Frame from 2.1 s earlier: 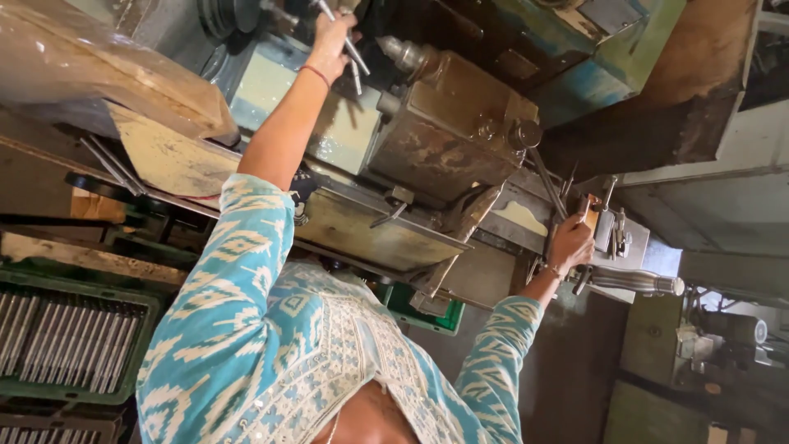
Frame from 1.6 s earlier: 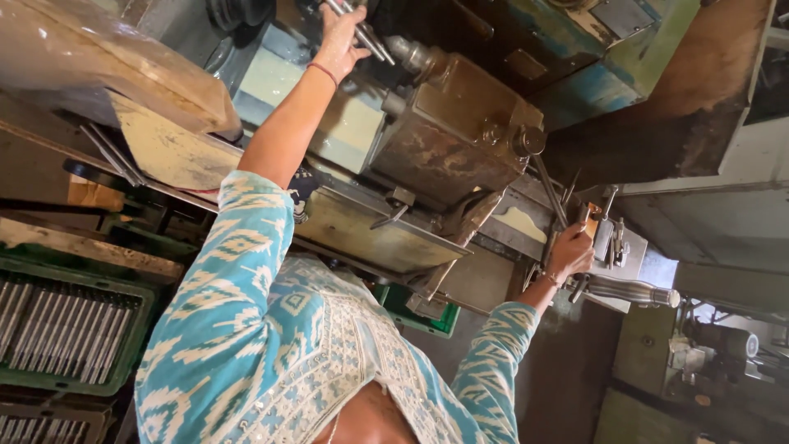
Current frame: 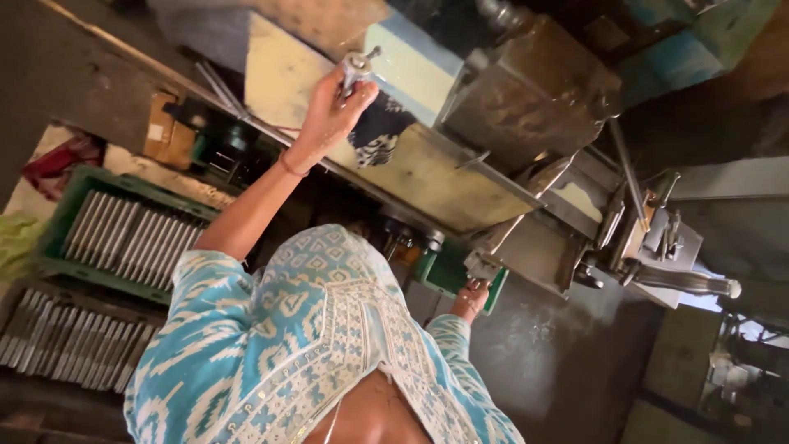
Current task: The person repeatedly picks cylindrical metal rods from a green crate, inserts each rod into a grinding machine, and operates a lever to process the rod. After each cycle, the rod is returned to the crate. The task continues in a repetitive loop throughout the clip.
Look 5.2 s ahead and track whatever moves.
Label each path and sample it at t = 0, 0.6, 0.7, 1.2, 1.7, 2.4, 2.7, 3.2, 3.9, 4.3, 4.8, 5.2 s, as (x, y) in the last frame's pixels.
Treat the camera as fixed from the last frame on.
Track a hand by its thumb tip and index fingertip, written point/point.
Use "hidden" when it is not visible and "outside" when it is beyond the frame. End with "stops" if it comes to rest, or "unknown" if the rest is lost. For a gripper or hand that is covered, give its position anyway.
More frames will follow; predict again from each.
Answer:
steel rod: (350, 79) (166, 203) (155, 209) (122, 246) (102, 263) (149, 234) (165, 268) (157, 271) (157, 271) hidden hidden hidden
steel rod: hidden hidden hidden hidden hidden hidden hidden (112, 366) (101, 372) (123, 320) (202, 306) (182, 315)
ring-shaped metal clamp with screw handle: (360, 63) (170, 194) (159, 200) (135, 242) (108, 262) (142, 210) (227, 199) (304, 239) (263, 259) (201, 264) (232, 283) (207, 266)
left hand: (373, 86)/(367, 87) (191, 196)/(161, 194) (181, 198)/(157, 196) (136, 223)/(141, 243) (103, 231)/(113, 253) (158, 236)/(150, 235) (164, 267)/(158, 248) (106, 372)/(91, 360) (113, 357)/(105, 361) (140, 306)/(123, 287) (234, 315)/(223, 289) (216, 274)/(212, 273)
right hand: (500, 268)/(487, 269) (387, 225)/(386, 217) (300, 219)/(299, 216) (158, 224)/(158, 234) (135, 245)/(114, 236) (141, 226)/(142, 209) (247, 212)/(249, 196) (315, 247)/(315, 237) (275, 265)/(275, 255) (220, 267)/(218, 257) (259, 263)/(247, 272) (241, 272)/(245, 269)

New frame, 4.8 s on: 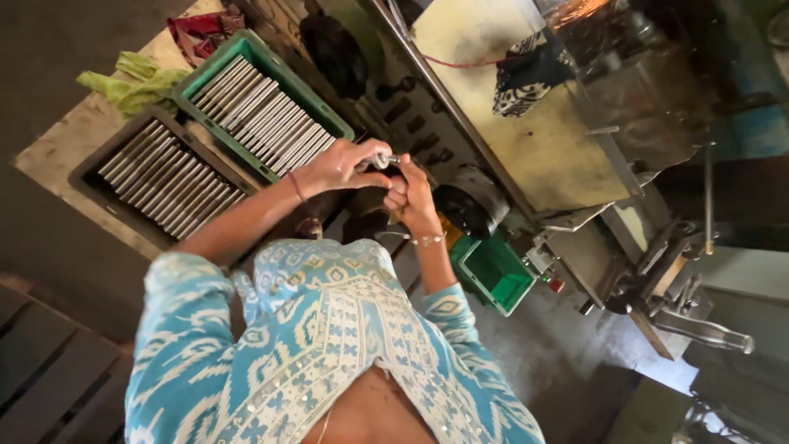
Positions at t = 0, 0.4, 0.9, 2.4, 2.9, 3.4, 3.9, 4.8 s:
steel rod: (366, 164) (343, 168) (373, 166) (353, 170) (395, 95) (602, 23) (608, 8) (599, 11)
ring-shaped metal clamp with screw handle: (386, 160) (379, 132) (394, 157) (393, 137) (421, 57) outside hidden hidden
long metal lever: (709, 200) (709, 200) (709, 200) (709, 200) (709, 200) (723, 178) (720, 178) (725, 174)
left hand: (387, 185)/(388, 155) (391, 138)/(380, 140) (413, 166)/(402, 157) (387, 130)/(380, 137) (432, 63)/(421, 64) outside outside outside
right hand: (407, 155)/(392, 161) (403, 149)/(403, 150) (414, 173)/(420, 164) (415, 169)/(432, 189) (558, 164)/(559, 185) (741, 201)/(734, 209) (742, 208)/(709, 229) (742, 213)/(709, 230)

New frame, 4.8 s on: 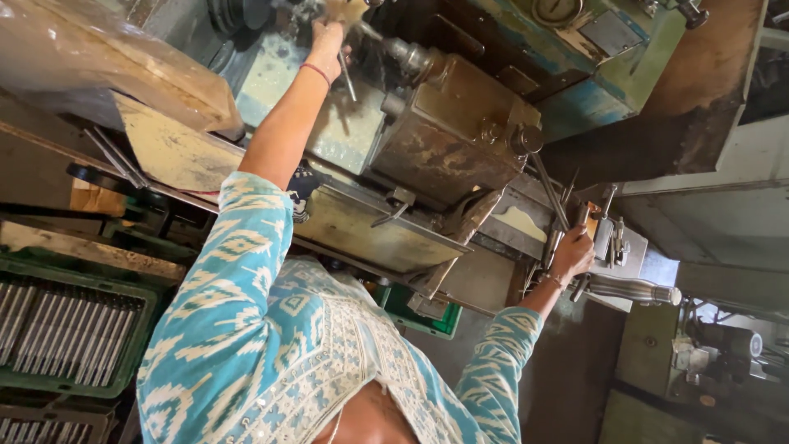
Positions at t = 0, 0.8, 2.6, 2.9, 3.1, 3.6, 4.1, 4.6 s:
steel rod: (361, 26) (348, 36) (328, 14) (326, 15) (331, 27) (346, 61) (148, 220) outside
steel rod: (343, 67) (349, 62) (349, 20) (349, 21) (350, 25) (353, 38) hidden hidden
ring-shaped metal clamp with screw handle: (308, 7) (318, 1) hidden hidden hidden hidden (142, 217) outside
right hand: (593, 212)/(571, 235) (586, 220)/(572, 236) (583, 232)/(569, 246) (572, 240)/(565, 257) (564, 244)/(585, 242) (441, 321)/(422, 321) (374, 276)/(365, 273) (6, 312)/(15, 325)

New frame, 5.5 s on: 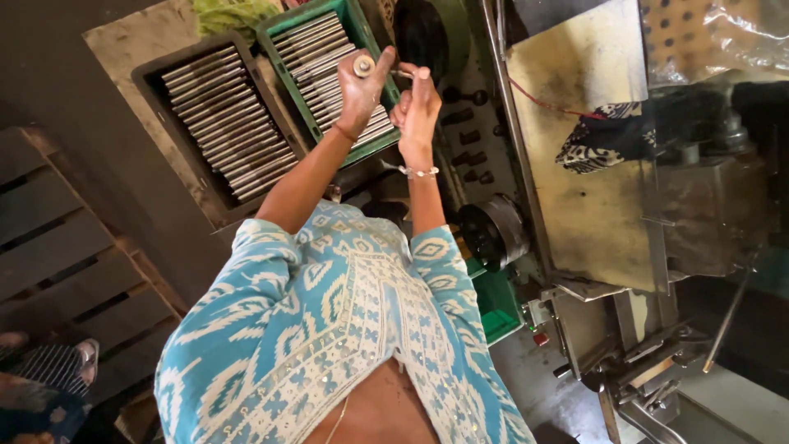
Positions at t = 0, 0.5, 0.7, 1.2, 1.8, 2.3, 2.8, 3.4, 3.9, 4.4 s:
steel rod: (364, 67) (377, 100) (351, 116) (350, 114) hidden hidden hidden hidden hidden hidden
ring-shaped metal clamp with screw handle: (376, 69) (435, 50) (478, 86) (479, 170) (483, 197) (483, 199) (481, 200) (477, 207) (479, 216) (470, 203)
left hand: (397, 44)/(379, 74) (417, 90)/(396, 80) (388, 122)/(386, 82) (368, 99)/(383, 71) (344, 59)/(344, 22) (322, 40)/outside (318, 23)/(323, 2) (324, 31)/outside unknown
right hand: (424, 60)/(398, 58) (458, 60)/(458, 51) (495, 102)/(494, 94) (489, 180)/(489, 177) (492, 206)/(491, 202) (491, 208)/(490, 204) (489, 208)/(488, 205) (485, 215)/(487, 211) (485, 226)/(486, 221) (478, 211)/(477, 207)

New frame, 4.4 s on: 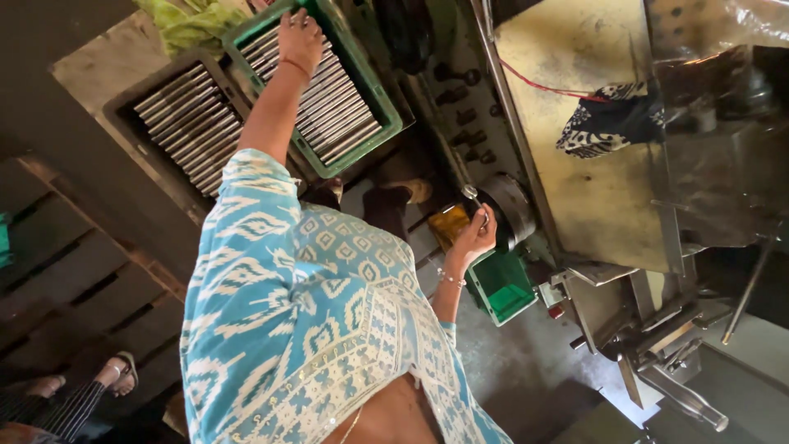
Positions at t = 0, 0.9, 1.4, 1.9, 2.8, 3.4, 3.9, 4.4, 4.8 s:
steel rod: hidden (246, 183) (249, 187) (356, 161) (433, 162) (413, 188) (435, 179) (529, 184) (602, 204)
ring-shaped metal clamp with screw handle: (473, 199) (460, 189) (453, 194) (420, 156) (450, 161) (461, 163) (483, 162) (543, 189) (644, 211)
left hand: (339, 23)/(341, 9) (240, 185)/(228, 170) (243, 195)/(237, 191) (377, 151)/(382, 139) (459, 180)/(451, 163) (470, 159)/(454, 164) (496, 171)/(482, 166) (558, 207)/(551, 192) (654, 224)/(649, 210)
right hand: (482, 208)/(482, 203) (469, 199)/(468, 193) (462, 203)/(461, 197) (439, 174)/(437, 163) (479, 172)/(453, 178) (483, 189)/(482, 177) (494, 191)/(499, 186) (552, 223)/(550, 210) (615, 261)/(612, 253)

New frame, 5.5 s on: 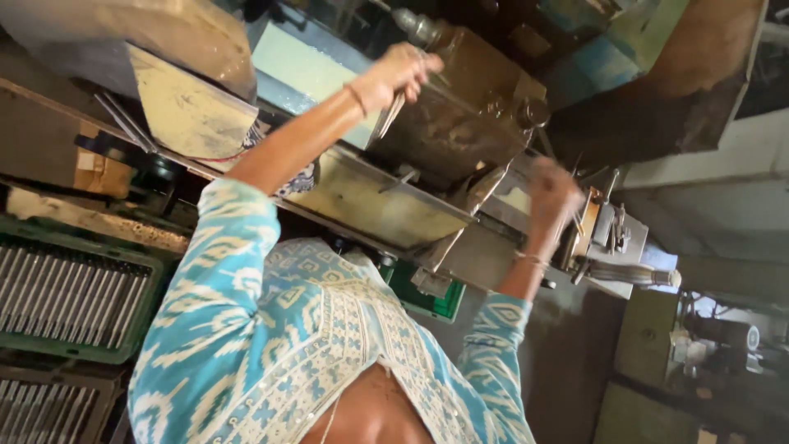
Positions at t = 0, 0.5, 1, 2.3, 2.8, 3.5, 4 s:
steel rod: hidden outside outside (378, 4) (199, 180) (10, 283) (8, 303)
steel rod: (398, 100) (359, 27) outside outside hidden hidden hidden
ring-shaped metal clamp with screw handle: hidden outside hidden hidden (208, 169) (22, 278) (22, 296)
ring-shaped metal clamp with screw handle: (419, 58) outside hidden hidden hidden hidden hidden
left hand: (443, 63)/(439, 62) outside outside outside (227, 174)/(205, 175) (30, 250)/(40, 282) (34, 271)/(32, 295)
right hand: (542, 158)/(538, 177) (583, 198)/(572, 221) (593, 196)/(578, 212) (450, 282)/(437, 280) (404, 273)/(393, 276) (57, 261)/(56, 275) (50, 276)/(48, 287)

